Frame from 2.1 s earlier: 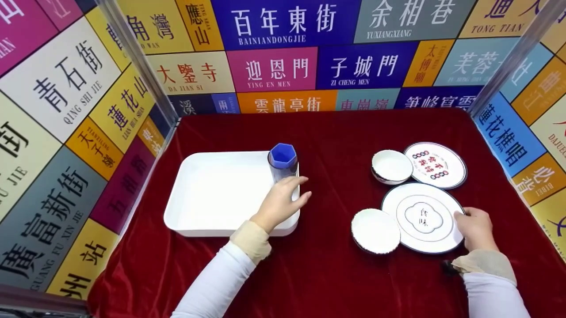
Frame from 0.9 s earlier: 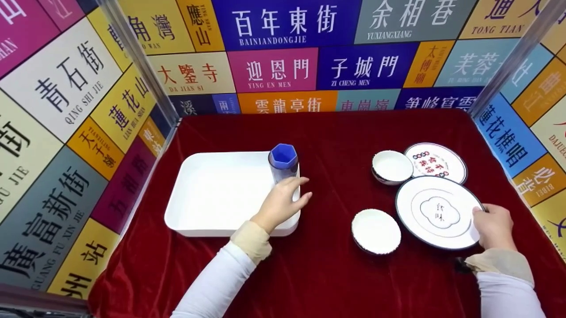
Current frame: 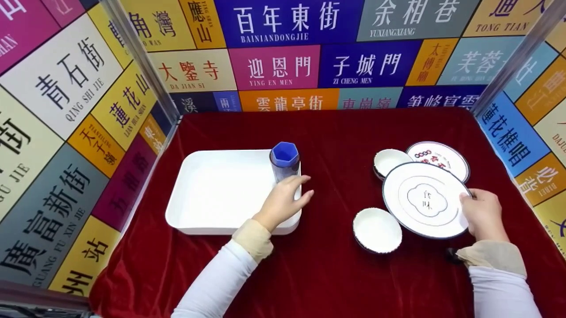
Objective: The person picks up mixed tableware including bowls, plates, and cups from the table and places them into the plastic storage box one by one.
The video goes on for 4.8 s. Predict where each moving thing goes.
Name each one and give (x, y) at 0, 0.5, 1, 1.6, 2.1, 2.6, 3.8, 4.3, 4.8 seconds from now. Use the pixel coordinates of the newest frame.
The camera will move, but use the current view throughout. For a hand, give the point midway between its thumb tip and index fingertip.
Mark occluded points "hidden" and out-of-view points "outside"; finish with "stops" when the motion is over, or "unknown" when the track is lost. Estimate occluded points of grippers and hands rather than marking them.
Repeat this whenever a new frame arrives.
white plate with blue rim and flower outline: (427, 200) (418, 199) (411, 198) (402, 198) (392, 197) (383, 197) (370, 198) (367, 198) (363, 198)
left hand: (316, 180) (318, 180) (320, 182) (323, 182) (328, 182) (329, 181) (338, 186) stops
right hand: (466, 189) (458, 184) (450, 183) (439, 181) (428, 180) (418, 179) (404, 178) (401, 178) (398, 178)

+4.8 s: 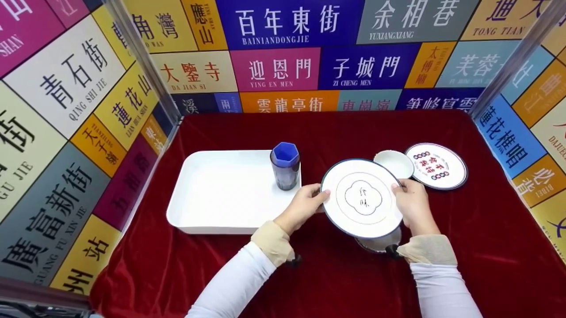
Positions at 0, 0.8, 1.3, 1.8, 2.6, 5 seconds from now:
white plate with blue rim and flower outline: (363, 198) (360, 198) (354, 196) (347, 193) (340, 189) (313, 176)
left hand: (337, 188) (333, 188) (327, 185) (320, 183) (312, 180) (284, 170)

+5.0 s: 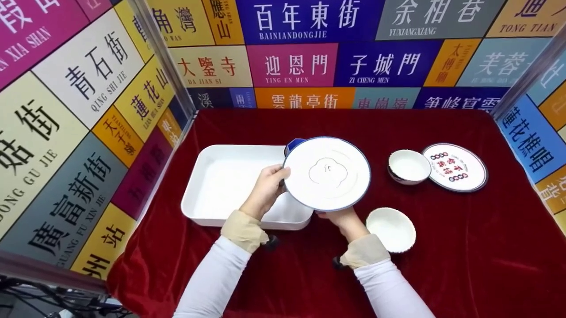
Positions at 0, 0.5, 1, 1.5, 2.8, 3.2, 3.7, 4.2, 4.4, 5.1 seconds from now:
white plate with blue rim and flower outline: (327, 173) (319, 175) (306, 178) (289, 173) (253, 179) (251, 180) (256, 185) (257, 187) stops
left hand: (298, 166) (290, 166) (279, 168) (262, 165) (227, 172) (227, 175) (235, 178) (237, 179) stops

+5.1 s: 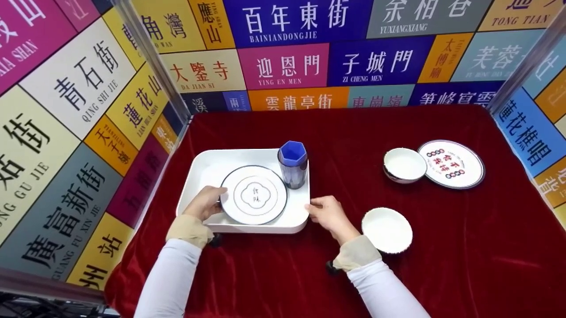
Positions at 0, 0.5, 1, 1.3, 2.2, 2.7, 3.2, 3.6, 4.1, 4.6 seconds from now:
left hand: (234, 187) (231, 189) (232, 191) (232, 188) (242, 177) (245, 176) (249, 178) (256, 176) (263, 176) (268, 175)
right hand: (311, 200) (312, 200) (312, 200) (312, 199) (322, 188) (338, 179) (361, 173) (376, 171) (391, 173) (407, 173)

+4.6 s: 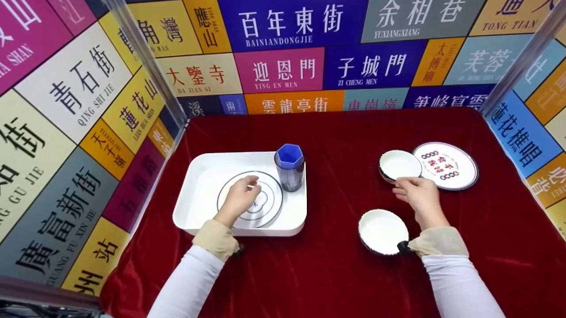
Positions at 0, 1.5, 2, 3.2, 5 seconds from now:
right hand: (403, 175) (441, 178) (443, 180) (452, 181) unknown

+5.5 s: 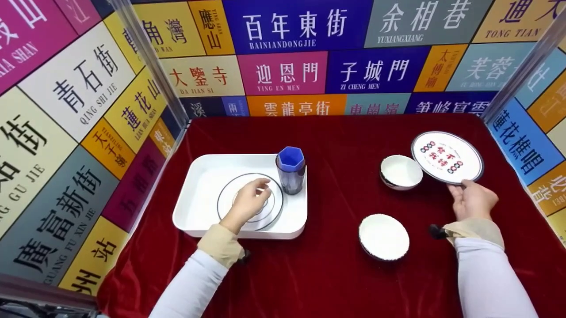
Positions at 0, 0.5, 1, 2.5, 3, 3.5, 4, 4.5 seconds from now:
white plate with red characters: (447, 158) (438, 160) (430, 161) (397, 167) (384, 173) (375, 178) (366, 183) (358, 186)
left hand: (275, 181) (277, 181) (282, 182) (291, 182) (292, 183) (295, 183) (300, 183) (303, 184)

